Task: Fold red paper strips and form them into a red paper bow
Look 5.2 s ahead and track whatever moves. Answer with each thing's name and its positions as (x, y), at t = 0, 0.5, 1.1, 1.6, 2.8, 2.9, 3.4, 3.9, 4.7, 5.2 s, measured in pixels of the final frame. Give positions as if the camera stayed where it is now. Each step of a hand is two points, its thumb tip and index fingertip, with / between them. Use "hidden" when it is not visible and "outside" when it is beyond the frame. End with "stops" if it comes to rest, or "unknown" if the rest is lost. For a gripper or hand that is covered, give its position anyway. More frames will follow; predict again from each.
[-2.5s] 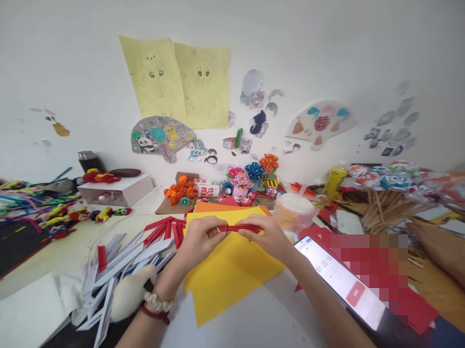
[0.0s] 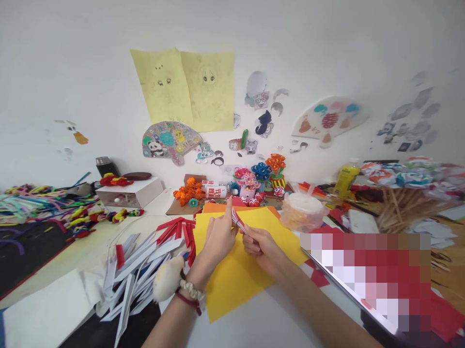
bundle of folded red paper strips tied with a black band: (241, 225) (243, 225) (249, 220) (254, 225) (257, 232) (256, 230) (257, 213) (263, 211) (258, 218) (260, 221)
left hand: (232, 227)/(232, 198) (231, 224)/(222, 203) (238, 216)/(232, 193) (243, 221)/(267, 212) (258, 235)/(268, 189) (260, 237)/(263, 187) (256, 213)/(251, 194) (244, 211)/(244, 208) (252, 220)/(249, 229) (256, 232)/(257, 236)
right hand: (243, 225)/(242, 234) (245, 223)/(242, 232) (251, 224)/(256, 222) (254, 225)/(257, 223) (259, 231)/(262, 239) (259, 230)/(262, 239) (263, 213)/(257, 222) (264, 213)/(267, 225) (263, 216)/(262, 228) (260, 219)/(260, 233)

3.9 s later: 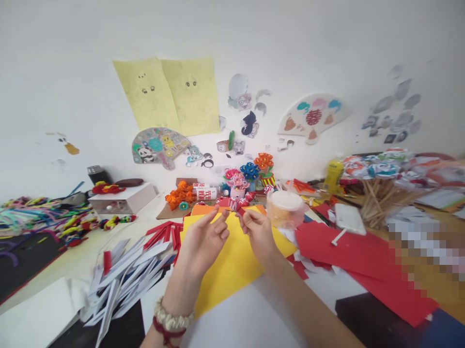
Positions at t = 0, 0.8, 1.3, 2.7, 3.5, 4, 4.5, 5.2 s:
bundle of folded red paper strips tied with a black band: (240, 212) (235, 219) (236, 222) (234, 222) (230, 215) (230, 214) (229, 214) (224, 216)
left hand: (219, 213)/(220, 211) (226, 222)/(223, 231) (228, 233)/(230, 237) (236, 237)/(237, 234) (223, 214)/(225, 217) (216, 210)/(226, 213) unknown
right hand: (241, 215)/(245, 226) (239, 217)/(240, 228) (236, 220)/(238, 233) (237, 218)/(238, 232) (233, 217)/(235, 231) (234, 215)/(235, 230) (234, 217)/(235, 228) (226, 222)/(221, 225)

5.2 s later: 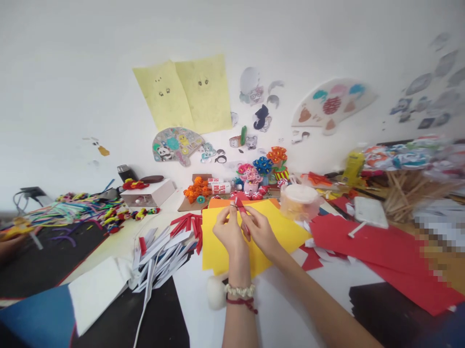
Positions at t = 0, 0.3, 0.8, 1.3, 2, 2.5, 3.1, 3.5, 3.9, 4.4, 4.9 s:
bundle of folded red paper strips tied with a black band: (240, 207) (245, 212) (242, 210) (241, 212) (245, 214) (244, 216) (241, 222) (242, 221) (242, 218) (245, 220) (246, 219)
left hand: (235, 204)/(238, 210) (238, 206)/(241, 207) (235, 205)/(238, 208) (238, 202)/(240, 211) (241, 203)/(243, 211) (239, 205)/(239, 211) (236, 209)/(238, 214) (240, 208)/(240, 217) (238, 209)/(240, 216) (241, 214)/(242, 216) (246, 218)/(248, 220)
right hand: (242, 212)/(238, 215) (246, 210)/(243, 220) (244, 214)/(242, 222) (246, 213)/(245, 225) (245, 211)/(244, 221) (243, 214)/(242, 223) (240, 217)/(239, 227) (242, 217)/(240, 226) (243, 219)/(243, 227) (248, 221)/(245, 228) (249, 222)/(244, 225)

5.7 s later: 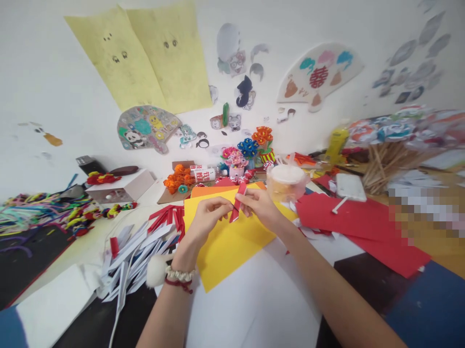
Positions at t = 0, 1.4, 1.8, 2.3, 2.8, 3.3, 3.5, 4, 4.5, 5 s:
bundle of folded red paper strips tied with a black band: (238, 202) (244, 212) (241, 202) (245, 207) (239, 203) (228, 201) (229, 202) (228, 207) stops
left hand: (232, 208)/(234, 212) (241, 212)/(241, 219) (245, 215)/(244, 215) (242, 216)/(243, 217) (237, 213)/(240, 212) (228, 205)/(223, 204) (228, 208)/(228, 208) (226, 213)/(228, 213) (226, 215)/(229, 220) (223, 214)/(226, 217)
right hand: (236, 196)/(241, 206) (239, 203)/(248, 209) (239, 192)/(239, 203) (235, 196)/(243, 209) (237, 195)/(238, 210) (227, 211)/(227, 214) (228, 212)/(234, 220) (231, 215)/(235, 222) (233, 218)/(239, 225) (232, 218)/(238, 226)

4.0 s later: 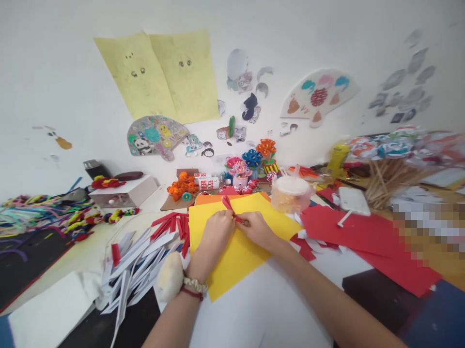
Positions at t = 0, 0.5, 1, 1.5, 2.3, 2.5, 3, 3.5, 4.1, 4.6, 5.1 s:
left hand: (231, 221)/(233, 221) (232, 223)/(234, 229) (228, 222)/(231, 225) (226, 220)/(229, 223) (225, 215)/(227, 218) (227, 215)/(229, 218) (231, 209)/(229, 211) (229, 206)/(228, 210) (231, 211)/(223, 202) (234, 215)/(232, 218) (229, 225)/(235, 227)
right hand: (236, 224)/(240, 231) (239, 227)/(245, 234) (238, 227)/(243, 235) (236, 228)/(244, 235) (234, 226)/(247, 232) (235, 223)/(248, 230) (237, 220)/(238, 227) (237, 214)/(237, 217) (237, 211)/(240, 224) (236, 214)/(243, 228) (237, 223)/(246, 235)

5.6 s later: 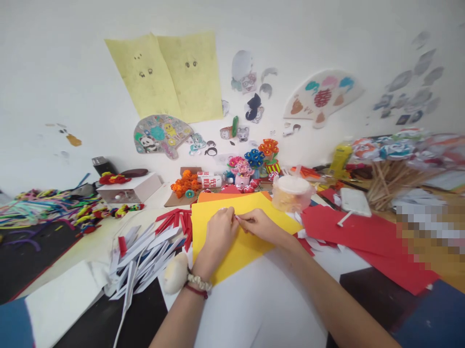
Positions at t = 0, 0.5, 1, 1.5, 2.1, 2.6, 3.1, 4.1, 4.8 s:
bundle of folded red paper strips tied with a black band: (236, 217) (236, 215) (235, 208) (237, 210) (233, 215) (232, 214) (232, 210) (235, 209) (237, 209)
left hand: (232, 220)/(233, 224) (231, 214)/(232, 219) (231, 214)/(233, 214) (226, 205)/(224, 206) (232, 207)/(232, 213) (228, 204)/(228, 209) (222, 202)/(224, 210) (227, 212)/(226, 207) (229, 209)/(223, 203)
right hand: (237, 220)/(247, 233) (236, 213)/(246, 228) (238, 210)/(242, 223) (242, 211)/(242, 220) (234, 215)/(238, 221) (234, 214)/(236, 216) (244, 210)/(241, 205) (242, 212)/(241, 204) (242, 213)/(241, 210)

